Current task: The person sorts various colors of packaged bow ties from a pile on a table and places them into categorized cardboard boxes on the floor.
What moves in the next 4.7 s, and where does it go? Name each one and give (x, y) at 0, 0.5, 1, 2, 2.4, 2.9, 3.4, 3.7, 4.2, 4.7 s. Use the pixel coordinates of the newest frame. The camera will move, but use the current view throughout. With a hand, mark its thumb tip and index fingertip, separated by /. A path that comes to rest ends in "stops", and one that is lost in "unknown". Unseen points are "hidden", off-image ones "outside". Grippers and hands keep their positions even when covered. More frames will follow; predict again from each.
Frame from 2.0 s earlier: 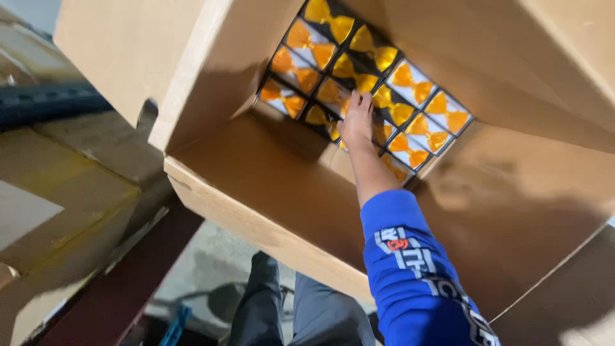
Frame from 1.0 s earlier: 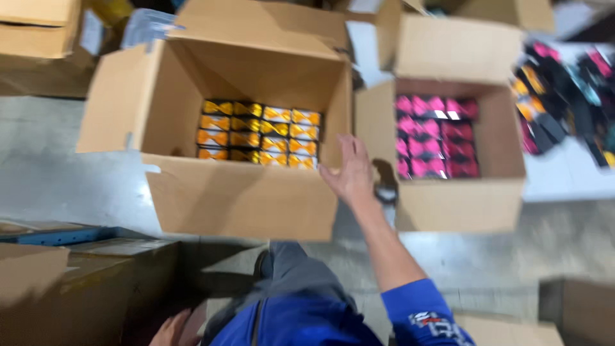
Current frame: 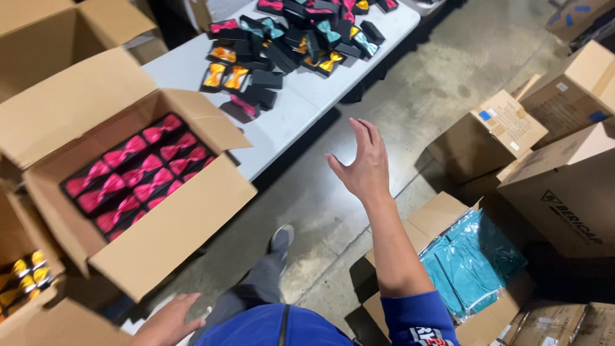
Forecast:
gold bow tie in black box: (361, 5) (361, 5) (361, 5) (361, 5) (361, 5) (358, 10) outside outside outside (296, 32)
left hand: (204, 322)/(198, 294) (298, 197)/(292, 181) (358, 132)/(346, 123) (382, 96)/(362, 103) (418, 97)/(396, 104) (419, 85)/(399, 95) (409, 77)/(388, 83) (404, 76)/(384, 83) (420, 116)/(400, 124) (434, 131)/(413, 144)
right hand: (329, 156)/(351, 121) (419, 71)/(439, 47) (458, 5)/outside outside (363, 12)/(359, 0) (361, 15)/(358, 1) outside outside outside (316, 27)/(297, 7)

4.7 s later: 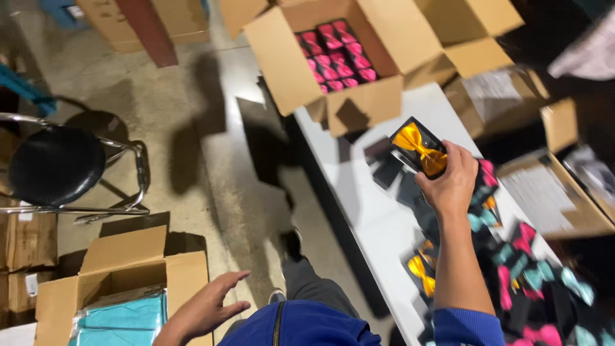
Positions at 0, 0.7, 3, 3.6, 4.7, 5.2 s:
gold bow tie in black box: (420, 148) outside (300, 25) (300, 25) (300, 25) hidden
left hand: (250, 305)/(250, 272) (185, 191)/(187, 180) unknown
right hand: (424, 174)/(445, 142) outside (291, 33)/(304, 29) outside (243, 67)/(255, 68) (297, 187)/(317, 212)

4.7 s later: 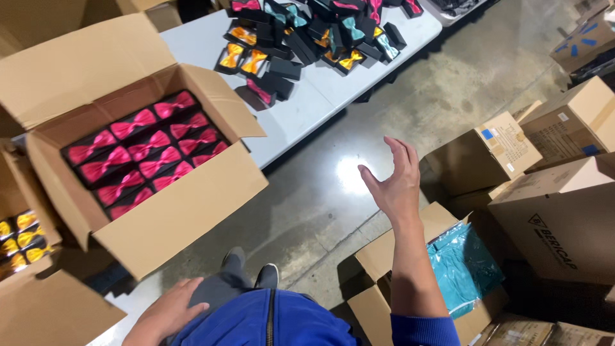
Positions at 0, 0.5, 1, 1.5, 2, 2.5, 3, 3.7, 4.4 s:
gold bow tie in black box: (351, 60) (351, 60) (351, 60) (351, 60) (351, 60) (351, 60) (352, 63) (358, 5) (307, 35)
left hand: (206, 305)/(200, 279) (290, 199)/(283, 184) (339, 141)/(326, 132) (351, 169)/(333, 159) (364, 160)/(341, 157) (383, 174)/(360, 176) (383, 175)/(358, 177) (386, 160)/(362, 163) (381, 250)/(361, 259)
right hand: (363, 167)/(383, 140) (427, 104)/(444, 83) (444, 56)/(456, 34) (408, 32)/(409, 14) (370, 57)/(365, 40) (357, 70)/(345, 53) (360, 65)/(347, 55) (368, 14)/outside (321, 49)/(306, 17)

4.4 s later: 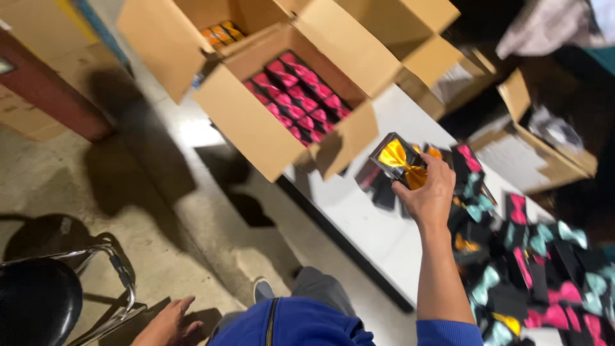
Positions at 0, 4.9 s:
left hand: (200, 324)/(194, 298) (192, 209)/(221, 211)

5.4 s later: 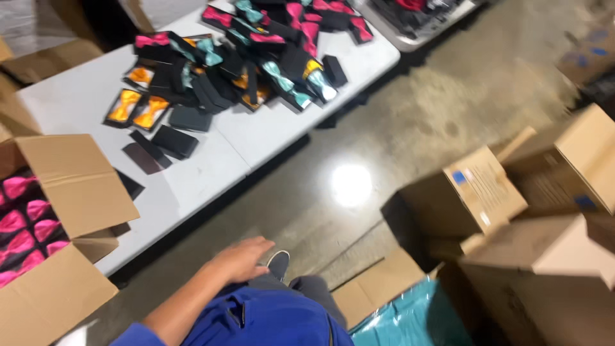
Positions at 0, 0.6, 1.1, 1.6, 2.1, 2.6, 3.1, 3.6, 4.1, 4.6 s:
pink bow tie in black box: (267, 38) (267, 38) (267, 38) (267, 38) (267, 38) (267, 38) (267, 38) (265, 38) (255, 17) (176, 50)
left hand: (266, 269)/(269, 242) (288, 206)/(275, 188) (286, 185)/(269, 175) (314, 165)/(293, 159) (322, 177)/(303, 175) (316, 187)/(296, 183) (310, 196)/(287, 193) (343, 226)/(317, 232) (336, 221)/(313, 222) (310, 271)/(290, 280)

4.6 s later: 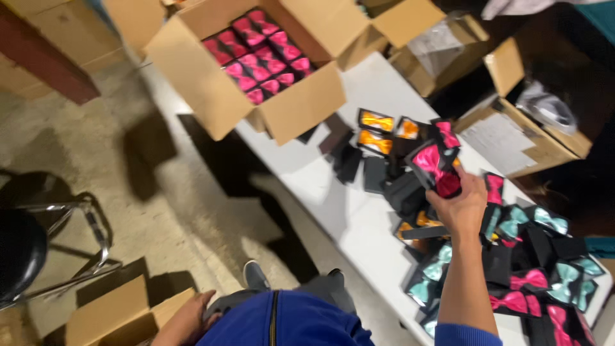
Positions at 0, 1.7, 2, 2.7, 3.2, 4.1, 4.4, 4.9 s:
right hand: (429, 193)/(455, 166) (268, 72)/(286, 57) (266, 66)/(287, 55) (188, 88)/(205, 86) (122, 185)/(133, 205) outside outside outside

